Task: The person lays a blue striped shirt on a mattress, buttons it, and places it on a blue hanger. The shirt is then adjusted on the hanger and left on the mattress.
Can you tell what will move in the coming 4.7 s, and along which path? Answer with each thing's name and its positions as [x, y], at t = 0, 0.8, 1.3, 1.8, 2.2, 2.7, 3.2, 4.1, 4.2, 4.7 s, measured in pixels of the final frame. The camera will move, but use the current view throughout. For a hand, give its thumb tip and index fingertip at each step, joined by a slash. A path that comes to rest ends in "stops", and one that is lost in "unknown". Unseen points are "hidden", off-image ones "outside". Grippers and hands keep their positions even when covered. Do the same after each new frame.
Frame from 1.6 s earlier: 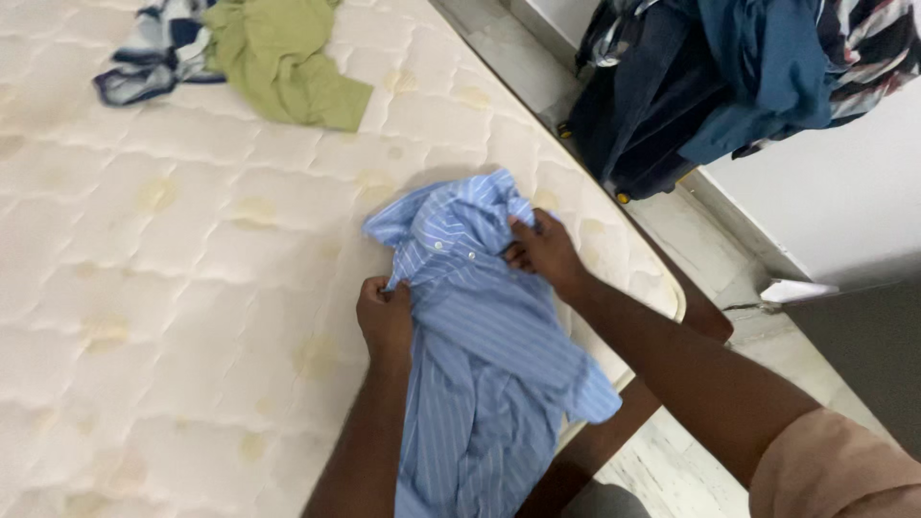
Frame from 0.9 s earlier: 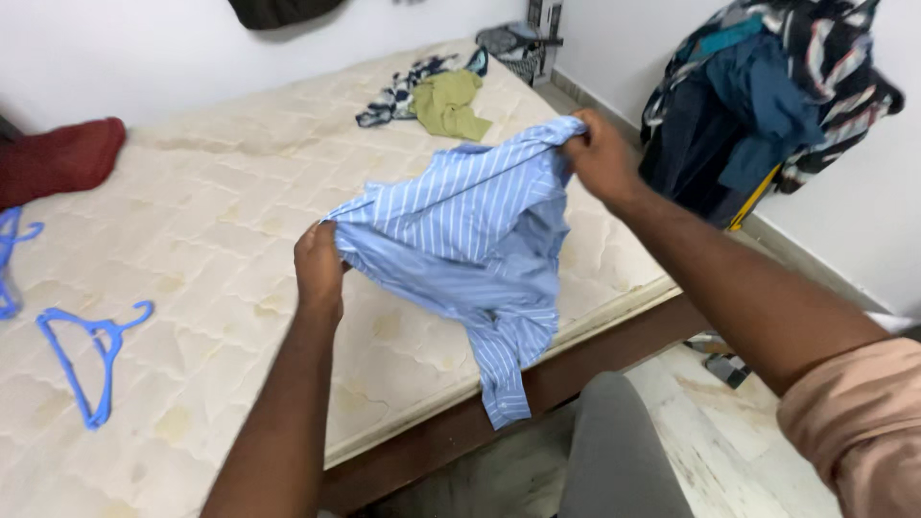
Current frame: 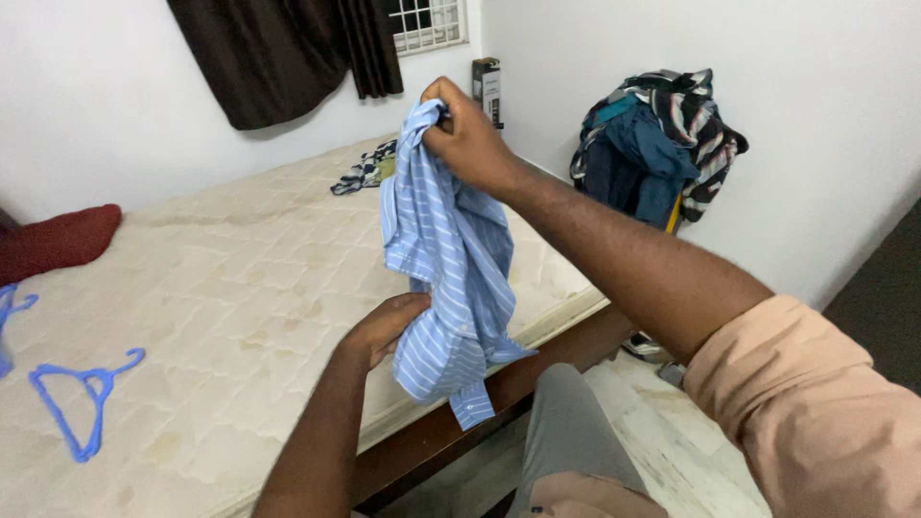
blue striped shirt: [449, 259] [381, 297] [399, 308] [420, 277] [405, 248] [372, 255] [383, 275] [389, 377] stops
left hand: [432, 299]/[439, 303] [201, 205]/[217, 223] [246, 236]/[268, 226] [258, 184]/[265, 197] [281, 225]/[269, 136] [200, 127]/[195, 127] [220, 154]/[215, 172] [268, 303]/[265, 304] [277, 305]/[273, 312] [274, 348]/[268, 336]
right hand: [422, 126]/[422, 117] [415, 174]/[439, 157] [439, 194]/[447, 183] [471, 138]/[456, 135] [486, 90]/[474, 87] [445, 94]/[453, 90] [446, 102]/[447, 101] [415, 249]/[421, 249] [407, 254]/[412, 255] [400, 292]/[397, 272]

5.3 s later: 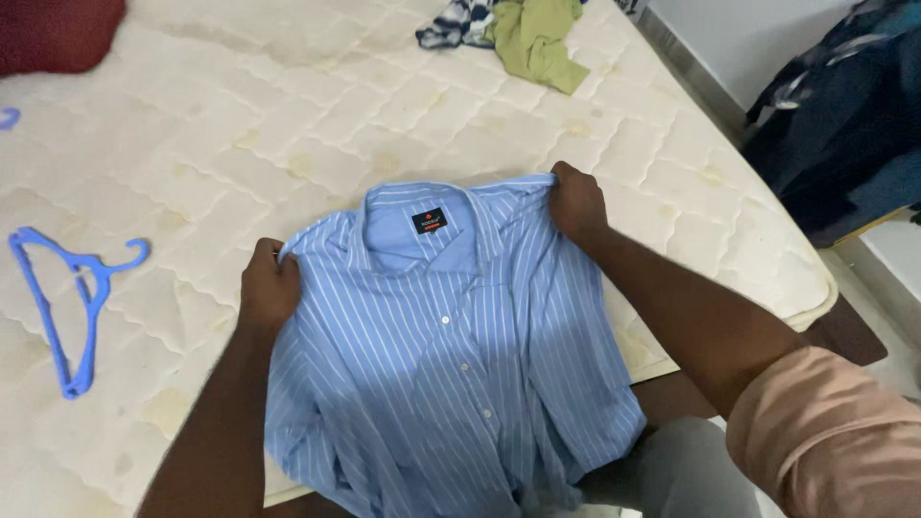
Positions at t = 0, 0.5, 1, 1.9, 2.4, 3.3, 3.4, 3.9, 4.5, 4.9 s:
blue striped shirt: [449, 353] [445, 300] [498, 195] [551, 269] [518, 277] [559, 318] [559, 311] [553, 350] [525, 339] [473, 334]
left hand: [290, 257]/[283, 253] [173, 133]/[144, 137] outside unknown
right hand: [560, 188]/[555, 183] [665, 64]/[673, 49] outside outside outside outside outside outside outside [675, 12]/[688, 26]

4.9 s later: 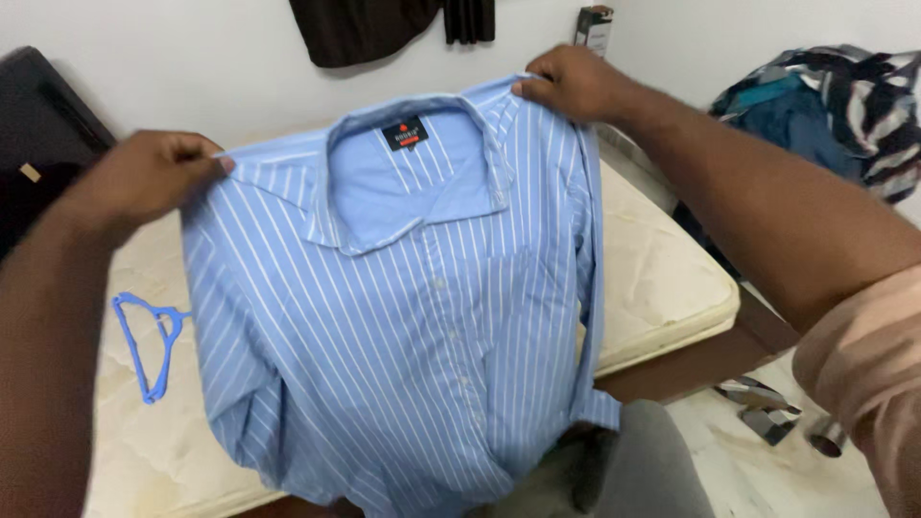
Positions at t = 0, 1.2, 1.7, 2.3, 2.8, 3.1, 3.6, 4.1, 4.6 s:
blue striped shirt: [410, 317] [413, 351] [419, 359] [418, 356] [419, 357] [419, 359] [419, 359] [423, 367] [406, 357]
left hand: [227, 168]/[223, 180] [394, 279]/[390, 279] [403, 292]/[399, 295] [401, 295]/[400, 297] [403, 294]/[402, 296] [396, 298]/[398, 294] [408, 309]/[400, 307] [410, 322]/[406, 321] [342, 326]/[335, 314]
right hand: [518, 91]/[535, 98] [410, 277]/[407, 278] [404, 291]/[406, 289] [409, 293]/[409, 293] [409, 294]/[407, 294] [413, 294]/[409, 292] [418, 298]/[415, 293] [421, 315]/[419, 310] [438, 287]/[431, 268]

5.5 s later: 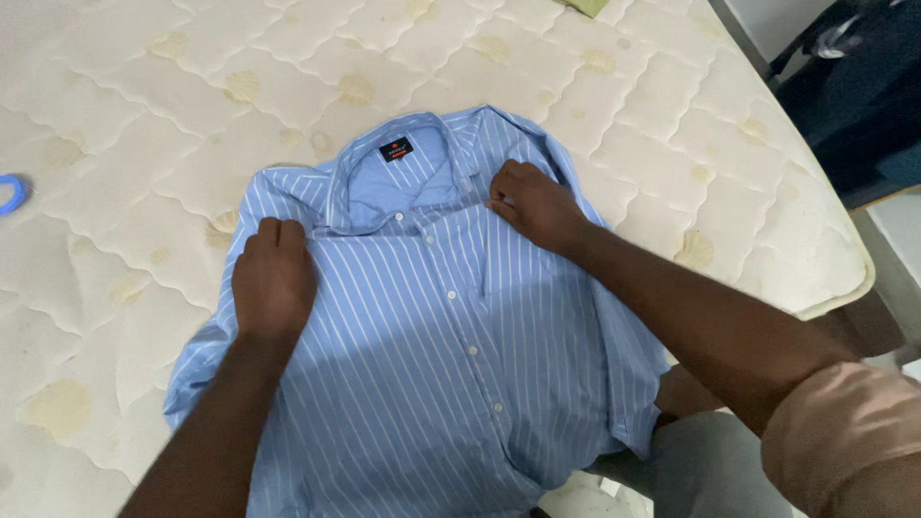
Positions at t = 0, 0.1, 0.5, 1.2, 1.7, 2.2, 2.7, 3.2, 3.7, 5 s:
blue striped shirt: [429, 324] [429, 315] [425, 294] [434, 304] [436, 309] [432, 309] [432, 310] [432, 313] [426, 313] [413, 298]
left hand: [298, 248]/[296, 242] [293, 229]/[291, 222] [289, 194]/[286, 187] [405, 201]/[399, 201] [412, 215]/[411, 215] [406, 220]/[406, 218] [411, 219]/[410, 220] [409, 219]/[411, 210] [340, 261]/[323, 240] [324, 210]/[316, 198]
right hand: [491, 206]/[499, 200] [489, 189]/[495, 184] [470, 166]/[478, 163] [422, 195]/[421, 193] [418, 217]/[422, 210] [420, 220]/[423, 216] [420, 218]/[421, 217] [428, 217]/[423, 212] [481, 214]/[477, 187] [479, 176]/[471, 157]

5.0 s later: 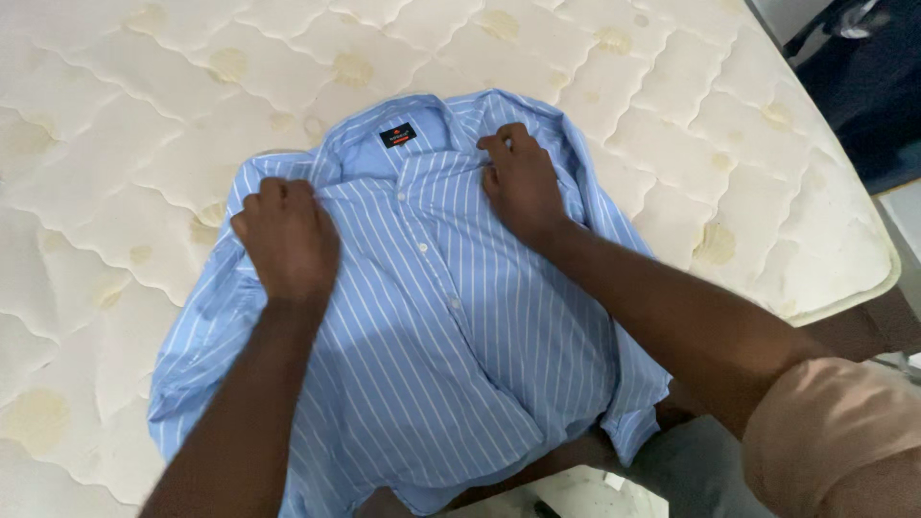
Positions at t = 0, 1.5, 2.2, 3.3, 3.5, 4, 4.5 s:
left hand: [321, 208]/[312, 195] [404, 230]/[407, 230] [408, 229]/[411, 229] [284, 256]/[279, 258] [274, 256]/[270, 256] [273, 239]/[268, 240] [268, 234]/[263, 234]
right hand: [488, 172]/[480, 151] [415, 229]/[420, 228] [419, 229]/[418, 227] [503, 231]/[507, 225] [506, 244]/[504, 224] [541, 177]/[541, 174] [506, 203]/[507, 197]

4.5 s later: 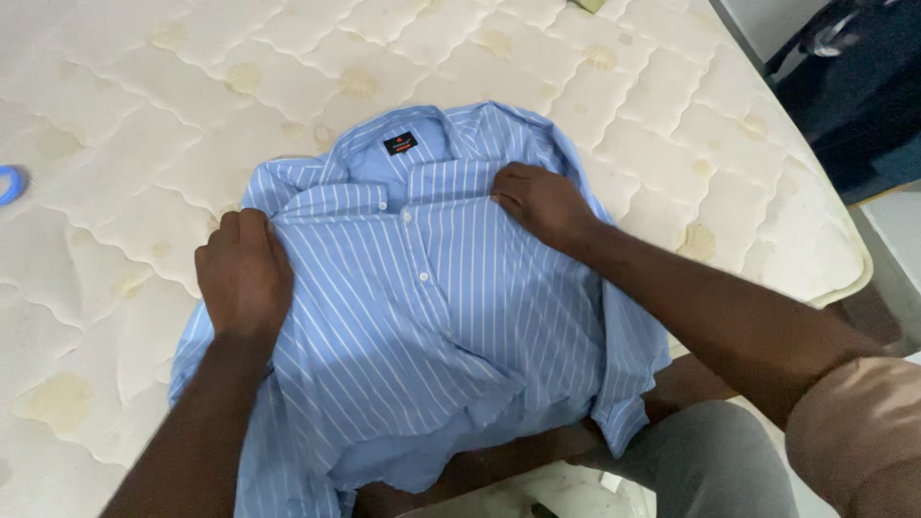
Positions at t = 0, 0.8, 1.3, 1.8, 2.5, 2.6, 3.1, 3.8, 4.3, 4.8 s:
left hand: [270, 227]/[265, 227] [394, 218]/[383, 213] [397, 230]/[397, 232] [398, 238]/[402, 237] [397, 239]/[400, 237] [397, 239]/[400, 237] [397, 241]/[400, 238] [387, 232]/[387, 224] [307, 272]/[303, 265] [296, 209]/[290, 208]
right hand: [496, 199]/[497, 194] [418, 220]/[413, 211] [407, 231]/[406, 227] [410, 233]/[409, 233] [407, 237]/[410, 238] [407, 238]/[410, 238] [410, 238]/[407, 238] [420, 231]/[422, 219] [493, 222]/[494, 216] [506, 159]/[509, 158]

